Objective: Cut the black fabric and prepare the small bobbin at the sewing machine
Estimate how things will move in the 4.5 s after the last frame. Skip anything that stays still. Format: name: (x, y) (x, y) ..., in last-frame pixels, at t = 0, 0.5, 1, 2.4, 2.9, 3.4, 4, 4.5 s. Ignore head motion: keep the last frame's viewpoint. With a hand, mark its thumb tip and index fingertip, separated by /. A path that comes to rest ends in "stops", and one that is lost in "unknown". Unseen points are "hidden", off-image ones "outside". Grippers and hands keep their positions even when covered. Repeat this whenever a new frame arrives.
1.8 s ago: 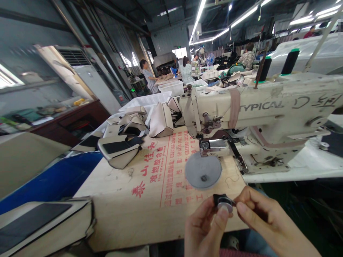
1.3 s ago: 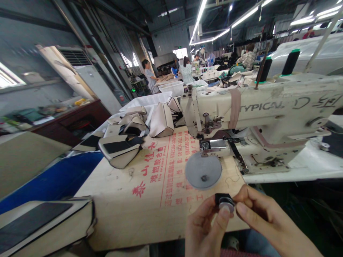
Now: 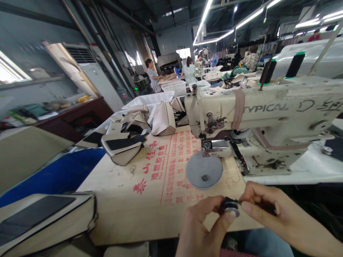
small black fabric piece: (229, 203) (229, 206) (228, 203) (248, 190) (251, 191) (254, 183) (253, 187) (245, 183)
small silver bobbin: (232, 211) (231, 214) (230, 209) (250, 200) (252, 202) (254, 194) (253, 197) (244, 191)
maroon thread snips: (254, 205) (254, 205) (255, 201) (279, 200) (282, 203) (285, 198) (285, 201) (263, 199)
left hand: (233, 212)/(236, 216) (233, 215)/(236, 222) (233, 212)/(235, 219) (253, 212)/(248, 199) (254, 213)/(251, 201) (243, 208)/(236, 190) (262, 204)/(255, 193) (252, 196)/(245, 186)
right hand: (242, 206)/(247, 216) (240, 207)/(245, 213) (245, 208)/(251, 210) (253, 203)/(257, 212) (253, 206)/(254, 209) (255, 198)/(255, 201) (254, 200)/(255, 203) (268, 208)/(260, 221)

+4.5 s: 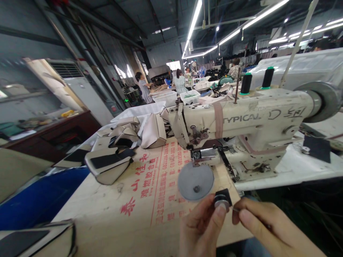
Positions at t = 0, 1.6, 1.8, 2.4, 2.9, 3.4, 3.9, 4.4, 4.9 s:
small black fabric piece: (223, 196) (224, 199) (225, 199) (228, 201) (231, 203) (231, 206) (234, 209) (232, 210) (231, 210)
small silver bobbin: (222, 206) (223, 208) (225, 208) (228, 210) (231, 212) (231, 214) (235, 218) (232, 218) (232, 218)
maroon thread snips: (239, 211) (239, 212) (240, 207) (242, 205) (244, 204) (247, 207) stops
left hand: (228, 210)/(224, 200) (227, 214)/(224, 203) (229, 215)/(225, 205) (232, 218)/(228, 206) (235, 217)/(235, 207) (237, 218)/(237, 210) (237, 222)/(241, 218) (235, 223)/(242, 218) (231, 222)/(236, 221)
right hand: (241, 220)/(238, 235) (243, 216)/(247, 240) (240, 208)/(244, 232) (240, 208)/(243, 228) (237, 205)/(246, 229) (237, 211)/(242, 227) (239, 214)/(252, 232) (237, 217)/(247, 237) (237, 210)/(248, 234)

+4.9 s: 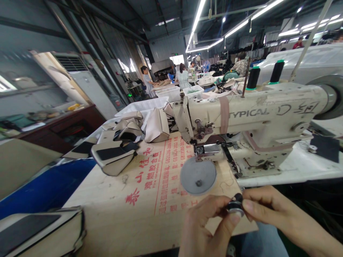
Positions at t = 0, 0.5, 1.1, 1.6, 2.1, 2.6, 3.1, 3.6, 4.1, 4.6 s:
small black fabric piece: (235, 203) (233, 205) (234, 207) (233, 207) (232, 205) (232, 200) (236, 202) (231, 200) (213, 192) (203, 191)
small silver bobbin: (236, 211) (234, 212) (236, 213) (235, 212) (234, 210) (234, 205) (237, 206) (234, 204) (215, 194) (216, 191)
maroon thread snips: (254, 203) (255, 203) (257, 204) (256, 203) (256, 203) (264, 191) (259, 202) (255, 202) (236, 201) (231, 188)
left hand: (236, 214)/(240, 214) (234, 215)/(239, 214) (236, 216)/(241, 221) (234, 216)/(239, 218) (235, 213)/(240, 214) (234, 208)/(239, 205) (237, 210)/(242, 210) (237, 208)/(234, 201) (217, 198)/(215, 192) (204, 191)/(203, 192)
right hand: (242, 203)/(252, 227) (239, 207)/(250, 221) (240, 211)/(258, 221) (240, 209)/(251, 219) (240, 208)/(257, 218) (247, 197)/(254, 208) (244, 206)/(250, 221) (237, 211)/(232, 198) (221, 200)/(218, 192) (218, 192)/(218, 196)

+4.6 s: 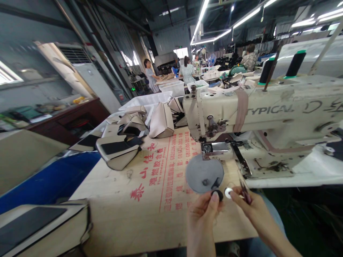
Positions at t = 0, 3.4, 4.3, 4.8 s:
small black fabric piece: (218, 195) (238, 203) (231, 214) (230, 214)
maroon thread snips: (245, 191) (258, 215) (257, 223) (254, 211)
left hand: (220, 196)/(217, 196) (243, 205)/(237, 203) (231, 217)/(231, 211) (230, 221)/(229, 213)
right hand: (231, 195)/(230, 198) (256, 220)/(253, 233) (239, 222)/(243, 233) (234, 214)/(239, 231)

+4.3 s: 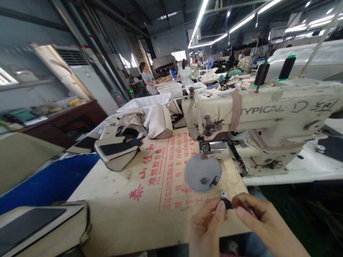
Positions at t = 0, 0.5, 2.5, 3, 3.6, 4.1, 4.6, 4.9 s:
small black fabric piece: (226, 204) (226, 204) hidden hidden (232, 206) (233, 207) (231, 207) (235, 206)
maroon thread snips: (249, 211) (247, 201) hidden hidden (259, 217) (261, 214) (258, 215) (254, 213)
right hand: (233, 210)/(237, 220) (229, 204)/(234, 219) unknown

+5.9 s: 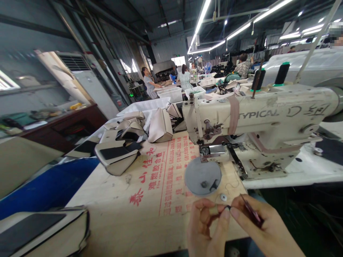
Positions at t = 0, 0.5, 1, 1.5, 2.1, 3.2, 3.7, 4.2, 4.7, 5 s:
small black fabric piece: (228, 208) (220, 209) (224, 208) (223, 205) (224, 206) (228, 212) (229, 216) (230, 216) (222, 203) (225, 205)
maroon thread snips: (252, 212) (242, 207) (248, 211) (249, 205) (245, 211) (246, 211) (248, 214) (250, 214) (247, 210) (246, 204)
left hand: (228, 213)/(214, 209) (215, 213)/(205, 207) (221, 211)/(213, 207) (225, 210)/(210, 200) (225, 208)/(209, 199) (226, 211)/(214, 202) (228, 215)/(215, 201) (229, 217)/(216, 199) (220, 202)/(209, 192) (226, 205)/(212, 193)
right hand: (234, 210)/(234, 219) (226, 209)/(227, 219) (229, 207)/(228, 212) (230, 205)/(231, 218) (231, 210)/(235, 225) (236, 211)/(243, 226) (234, 217)/(246, 231) (233, 216)/(248, 228) (230, 220)/(234, 220) (230, 208)/(237, 221)

